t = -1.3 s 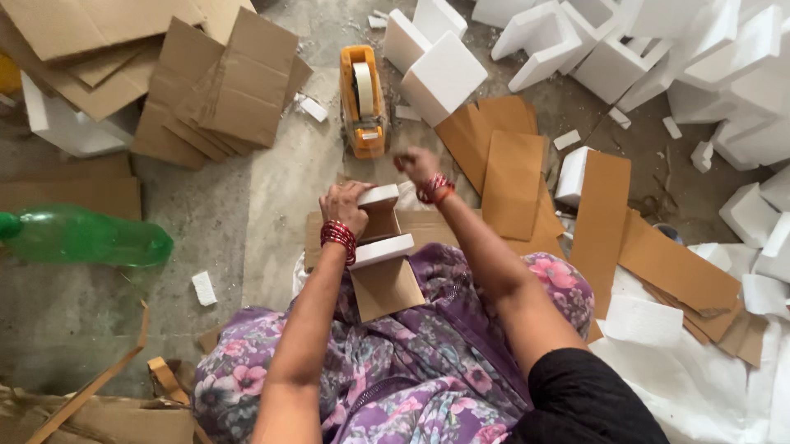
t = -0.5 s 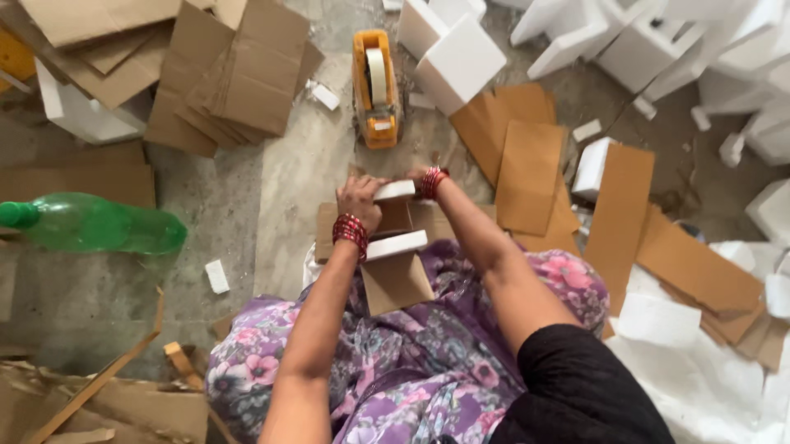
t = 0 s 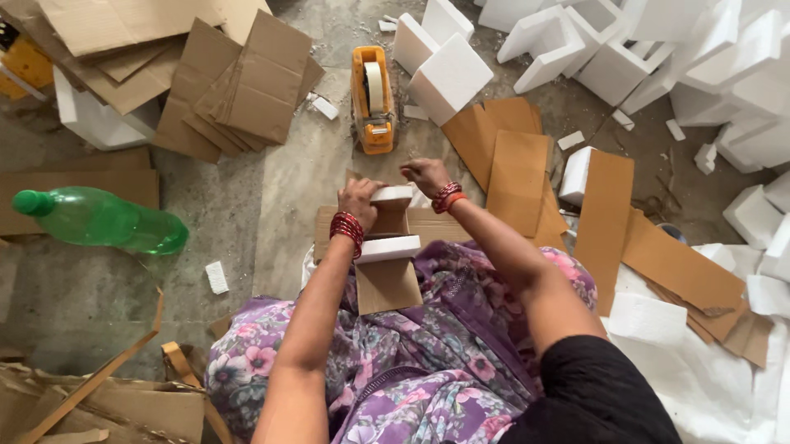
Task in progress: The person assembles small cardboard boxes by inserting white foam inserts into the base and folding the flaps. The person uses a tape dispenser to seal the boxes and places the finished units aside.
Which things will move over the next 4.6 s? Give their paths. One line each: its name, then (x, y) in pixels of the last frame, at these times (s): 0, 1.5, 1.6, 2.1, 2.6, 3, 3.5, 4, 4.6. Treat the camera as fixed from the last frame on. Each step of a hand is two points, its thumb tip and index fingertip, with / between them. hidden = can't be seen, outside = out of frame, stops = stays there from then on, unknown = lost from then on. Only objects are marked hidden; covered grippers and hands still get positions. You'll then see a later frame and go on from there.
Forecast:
foam insert wrapped in cardboard: (388, 231) (401, 235) (401, 236) (402, 232) (401, 228) stops
left hand: (370, 206)/(385, 187) (375, 203)/(386, 183) (376, 201)/(385, 183) (380, 208)/(387, 187) (383, 208)/(380, 189) (384, 209)/(381, 192) (381, 208)/(377, 180) (390, 215)/(380, 200) (370, 228)/(364, 240)
right hand: (405, 178)/(400, 168) (392, 223)/(394, 229) (389, 223)/(393, 230) (390, 223)/(387, 216) (377, 137)/(377, 145) (375, 141)/(375, 144) (388, 180)/(396, 180) (381, 168)/(382, 161) (405, 197)/(410, 185)

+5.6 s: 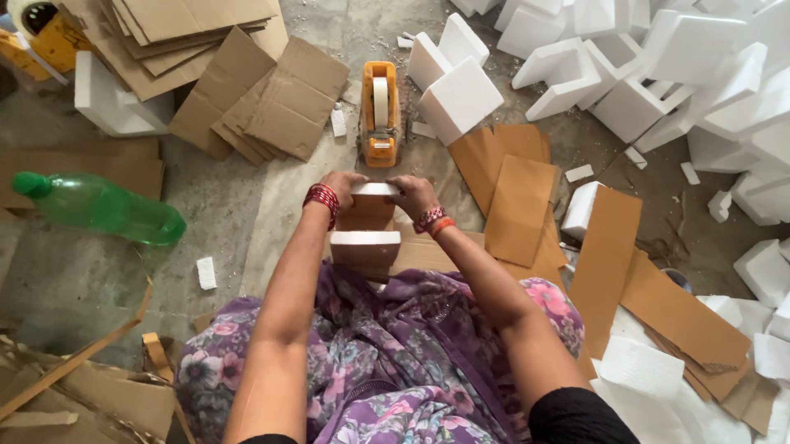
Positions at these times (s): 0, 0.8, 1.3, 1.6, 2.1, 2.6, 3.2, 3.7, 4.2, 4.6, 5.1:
foam insert wrapped in cardboard: (368, 222) (371, 225) (371, 226) (373, 227) (376, 227) (377, 222) (380, 226) (380, 233) (381, 223) (405, 228) (404, 225)
left hand: (347, 203)/(368, 182) (358, 203)/(370, 182) (354, 205)/(371, 183) (354, 204)/(373, 185) (354, 204)/(373, 184) (355, 203)/(374, 183) (355, 208)/(376, 188) (361, 211)/(376, 193) (359, 200)/(360, 182) (392, 211)/(388, 191) (381, 202)/(389, 186)
right hand: (387, 201)/(387, 183) (392, 152)/(397, 157) (391, 225)/(391, 226) (391, 220)/(394, 216) (400, 196)/(402, 193) (385, 147)/(385, 151) (391, 193)/(395, 191) (393, 208)/(393, 187) (394, 168)/(400, 149) (389, 135)/(390, 137) (393, 222)/(394, 224)

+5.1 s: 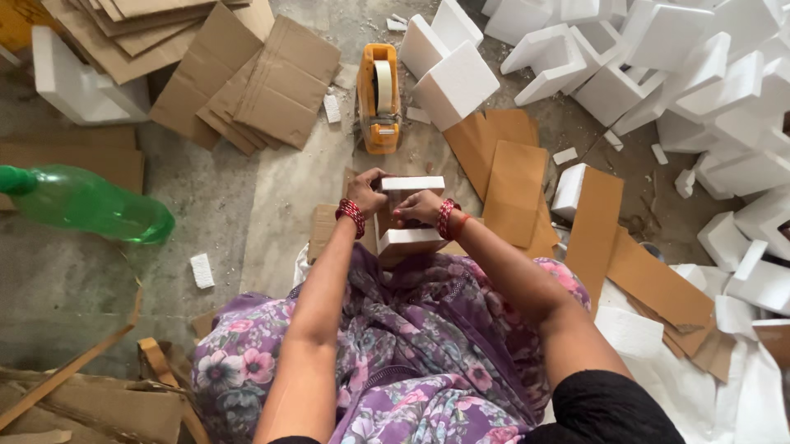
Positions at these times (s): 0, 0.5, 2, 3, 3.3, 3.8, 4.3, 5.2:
left hand: (386, 196)/(392, 179) (394, 205)/(396, 182) (380, 200)/(382, 183) (394, 212)/(393, 193) (384, 212)/(387, 191) (381, 209)/(388, 193) (394, 208)/(392, 188) (394, 215)/(385, 199)
right hand: (398, 215)/(398, 218) (396, 225)/(395, 216) (388, 218)/(391, 223) (393, 221)/(395, 220) (396, 230)/(395, 230) (389, 144)/(391, 152) (383, 141)/(385, 147) (394, 189)/(403, 189)

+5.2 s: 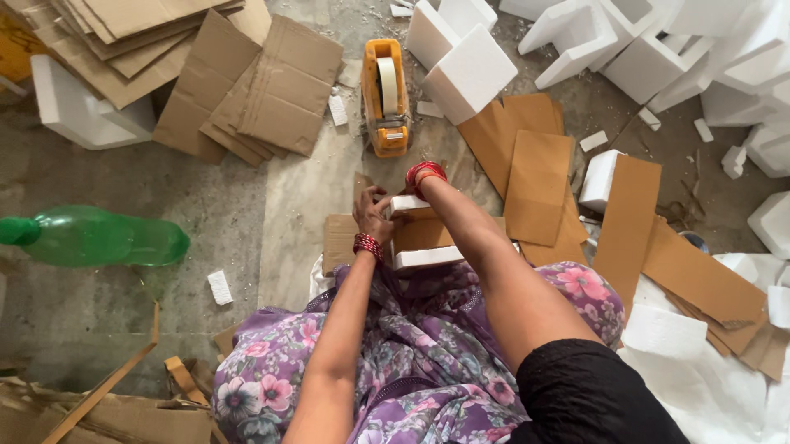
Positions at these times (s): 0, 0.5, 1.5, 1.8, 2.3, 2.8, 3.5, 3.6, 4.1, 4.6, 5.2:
foam insert wrapped in cardboard: (422, 234) (426, 232) (421, 216) (422, 216) (423, 212) (423, 216) (411, 223) (411, 223) (422, 249) (433, 286) (431, 280)
left hand: (405, 220)/(395, 203) (407, 227)/(393, 210) (400, 200)/(394, 177) (402, 197)/(396, 176) (402, 193)/(397, 175) (403, 199)/(397, 178) (394, 210)/(386, 190) (394, 210)/(389, 189) (400, 240)/(400, 217) (419, 303)/(420, 292) (424, 309)/(426, 297)
right hand: (405, 190)/(414, 188) (407, 204)/(403, 182) (418, 133)/(420, 130) (392, 112)/(397, 123) (426, 222)/(433, 204) (409, 206)/(412, 192) (395, 140)/(392, 148) (393, 140)/(392, 147) (394, 197)/(398, 195) (421, 223)/(424, 199) (403, 246)/(397, 198)

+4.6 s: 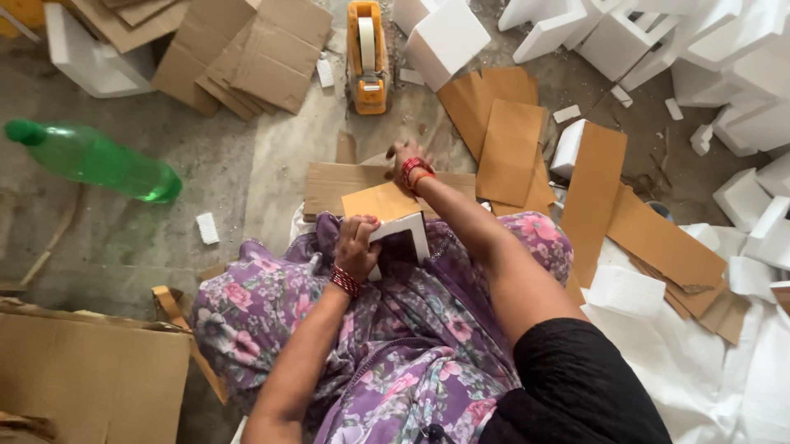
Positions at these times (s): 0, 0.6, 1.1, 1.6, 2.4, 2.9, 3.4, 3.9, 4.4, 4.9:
foam insert wrapped in cardboard: (389, 224) (390, 225) (394, 232) (423, 193) hidden hidden hidden hidden hidden hidden
white U-shaped foam insert: (447, 43) (447, 43) (447, 43) (447, 43) (440, 35) (452, 108) (415, 101) (432, 132) (413, 151) (383, 161)
tan corrugated cardboard strip: (383, 181) (383, 181) (383, 181) (383, 181) (383, 181) (378, 181) (371, 174) (373, 182) (358, 171) (370, 169)
left hand: (376, 241)/(376, 228) (380, 246)/(381, 232) (377, 242)/(373, 225) (319, 217)/(313, 213) (310, 190)/(291, 170) (323, 198)/(306, 175) (317, 188)/(306, 171) (326, 182)/(306, 168) (305, 179)/(298, 173) (351, 168)/(338, 156)
right hand: (388, 179)/(392, 156) (367, 195)/(364, 150) (373, 197)/(368, 170) (454, 185)/(462, 173) (448, 51)/(457, 64) (449, 143)/(444, 131) (361, 160)/(371, 123) (396, 150)/(416, 127) (389, 186)/(398, 146) (349, 192)/(355, 170)

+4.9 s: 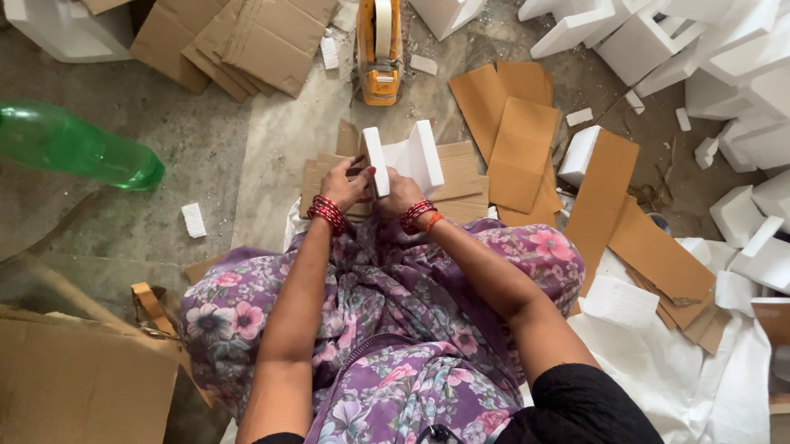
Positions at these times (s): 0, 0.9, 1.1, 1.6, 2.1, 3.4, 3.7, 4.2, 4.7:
white U-shaped foam insert: (404, 160) (412, 175) (410, 177) (412, 173) (411, 175) (391, 168) (393, 167) (387, 171) (352, 193)
tan corrugated cardboard strip: (401, 179) (415, 191) (416, 193) (423, 186) (422, 179) (407, 200) (409, 199) (401, 206) (364, 214)
orange-brown creased cardboard sheet: (522, 154) (522, 154) (522, 154) (522, 154) (522, 154) (522, 154) (525, 145) (527, 85) (374, 147)
left hand: (374, 171)/(360, 155) (394, 173)/(362, 161) (392, 173)/(363, 162) (394, 174)/(358, 142) (393, 179)/(358, 147) (371, 221)/(380, 146) (372, 220)/(382, 153) (370, 219)/(377, 165) (362, 219)/(371, 170)
right hand: (371, 196)/(377, 172) (388, 232)/(386, 223) (384, 250)/(386, 252) (453, 216)/(453, 214) (464, 159)/(471, 162) (448, 111)/(484, 81) (499, 155)/(553, 131) (538, 104)/(553, 96) (396, 151)/(396, 144)

